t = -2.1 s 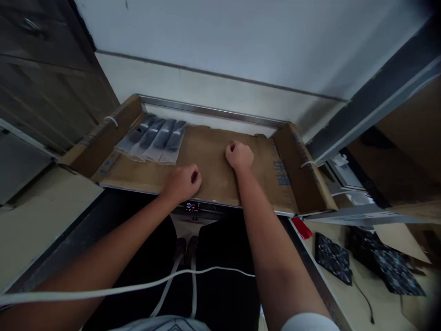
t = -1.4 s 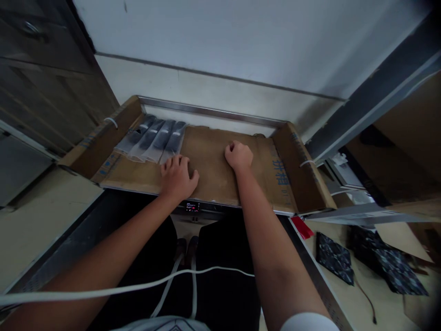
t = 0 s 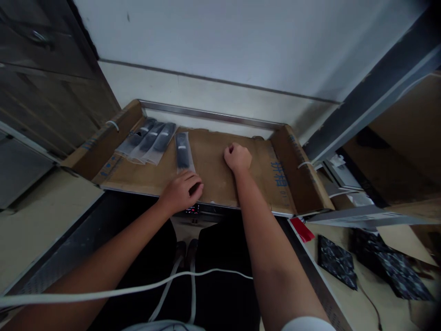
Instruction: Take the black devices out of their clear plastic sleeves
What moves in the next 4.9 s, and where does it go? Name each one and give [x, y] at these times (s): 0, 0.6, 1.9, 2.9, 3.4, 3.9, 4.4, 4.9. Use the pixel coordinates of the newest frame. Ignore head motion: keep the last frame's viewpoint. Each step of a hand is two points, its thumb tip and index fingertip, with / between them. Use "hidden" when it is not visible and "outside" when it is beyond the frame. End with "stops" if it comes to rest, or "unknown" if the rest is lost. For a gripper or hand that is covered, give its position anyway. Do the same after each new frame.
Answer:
black device with white label: [183, 152] [182, 151] [186, 149] [173, 156] [181, 153] [200, 156] [199, 158] [212, 151]
clear plastic sleeve: [184, 155] [184, 157] [185, 148] [175, 159] [173, 148] [177, 126] [167, 135] [125, 101]
left hand: [201, 186]/[203, 187] [174, 144]/[175, 147] [177, 154]/[176, 152] [147, 139]/[162, 150] [152, 128]/[166, 139] [151, 88]/[170, 110] [133, 91]/[139, 108] [45, 57]/[79, 81]
right hand: [229, 149]/[230, 152] [229, 148]/[230, 152] [188, 161]/[194, 157] [184, 174]/[184, 164] [194, 170]/[198, 157] [201, 166]/[204, 158] [201, 164]/[204, 155] [207, 157]/[219, 151]

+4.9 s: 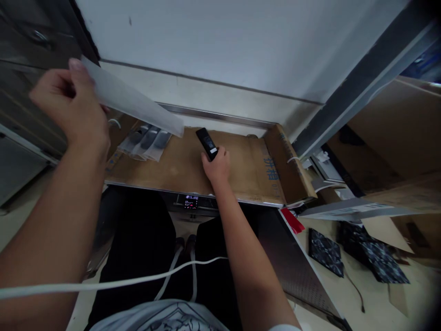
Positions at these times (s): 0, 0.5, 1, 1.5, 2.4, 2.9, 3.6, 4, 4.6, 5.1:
black device with white label: [210, 147] [254, 150] [258, 153] [264, 151] stops
clear plastic sleeve: [133, 101] [182, 126] [198, 177] [197, 175] [197, 174] [198, 175] [196, 177] [204, 169] [232, 155] [235, 154]
left hand: [65, 62]/[90, 82] [180, 43]/[189, 64] [185, 148]/[184, 150] [182, 146]/[182, 147] [181, 145]/[181, 146] [181, 146]/[181, 146] [167, 135]/[169, 135] [166, 135]/[167, 136] [170, 136]/[171, 137] [174, 139]/[175, 139]
right hand: [205, 153]/[216, 148] [250, 156]/[261, 150] [259, 157]/[262, 153] [264, 152]/[261, 151] [263, 153]/[260, 151] [263, 153]/[260, 152] [186, 156]/[188, 144] [187, 159]/[195, 147] [213, 145]/[223, 137] [216, 142]/[221, 132]

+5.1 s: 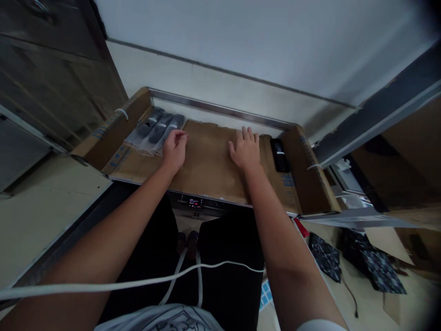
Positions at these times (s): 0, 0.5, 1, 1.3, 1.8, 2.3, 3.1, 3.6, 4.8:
black device with white label: [174, 125] [176, 127] [185, 138] [200, 149] [208, 154] [217, 154] [233, 153] [236, 152] [234, 158]
clear plastic sleeve: [171, 129] [173, 129] [188, 145] [199, 152] [204, 153] [209, 150] [225, 142] [229, 138] [217, 110]
left hand: [185, 135]/[185, 134] [188, 144]/[186, 133] [195, 146]/[193, 141] [204, 160]/[203, 152] [186, 135]/[186, 131] [194, 129]/[197, 126] [240, 113]/[222, 125] [253, 110]/[234, 121] [244, 45]/[207, 64]
right hand: [229, 140]/[235, 129] [214, 157]/[221, 148] [218, 156]/[223, 150] [220, 153]/[219, 152] [204, 165]/[211, 155] [209, 165]/[215, 154] [219, 161]/[225, 152] stops

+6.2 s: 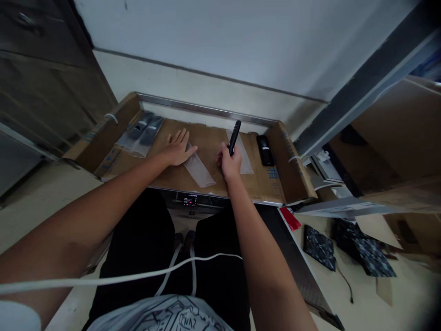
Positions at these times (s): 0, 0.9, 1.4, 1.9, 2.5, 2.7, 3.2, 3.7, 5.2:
black device with white label: [234, 141] [258, 139] [252, 144] [253, 146] [253, 149] [253, 149] [253, 148] [252, 150] [253, 152]
left hand: [194, 141]/[187, 129] [201, 156]/[191, 141] unknown
right hand: [222, 143]/[224, 148] [251, 142]/[261, 140] [250, 148]/[258, 146] [251, 150]/[257, 148] [248, 152]/[257, 146] [249, 153]/[258, 147] [246, 147]/[256, 143] [248, 143]/[252, 138] [188, 177]/[197, 159]

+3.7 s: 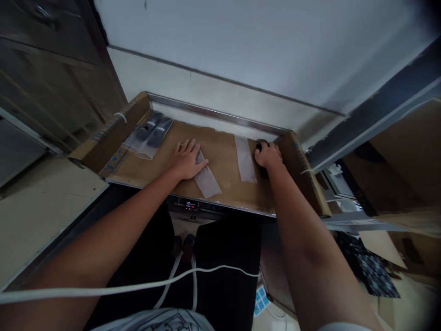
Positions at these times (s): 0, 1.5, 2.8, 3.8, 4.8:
clear plastic sleeve: [205, 177] [201, 167] [235, 157] stops
black device with white label: [159, 132] [159, 132] [159, 132] [182, 146] [200, 163]
clear plastic sleeve: [155, 139] [155, 139] [155, 139] [183, 152] [202, 170]
left hand: [207, 161]/[200, 144] [194, 146]/[193, 136] [189, 141]/[190, 137] [193, 159]/[184, 144] [188, 138]/[194, 134]
right hand: [257, 150]/[262, 145] [196, 182]/[206, 164] [221, 151]/[230, 143] [209, 169]/[207, 168] [196, 174]/[204, 161]

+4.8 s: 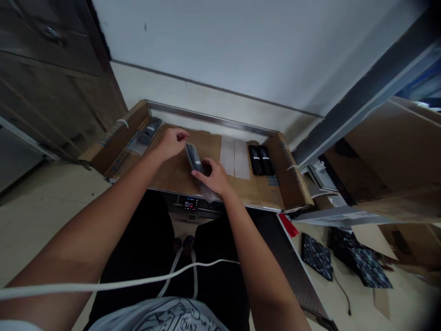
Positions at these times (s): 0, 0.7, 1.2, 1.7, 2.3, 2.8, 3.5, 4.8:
black device with white label: [196, 163] [198, 154] [198, 161] [233, 159] [197, 152] [240, 156] [245, 155] [245, 157]
clear plastic sleeve: [198, 169] [194, 147] [195, 143] [171, 108] [176, 167] [148, 173] [149, 183] [202, 154]
left hand: [185, 140]/[190, 137] [200, 119]/[188, 136] [217, 106]/[197, 119] [161, 58]/[152, 73] [152, 135]/[152, 147] [121, 131]/[123, 144] [124, 142]/[124, 154] unknown
right hand: [193, 172]/[200, 161] [197, 164]/[201, 147] [190, 165]/[200, 152] [225, 162]/[235, 156] [195, 157]/[202, 151] [238, 156]/[246, 149] [244, 152]/[245, 151] [223, 160]/[220, 160]

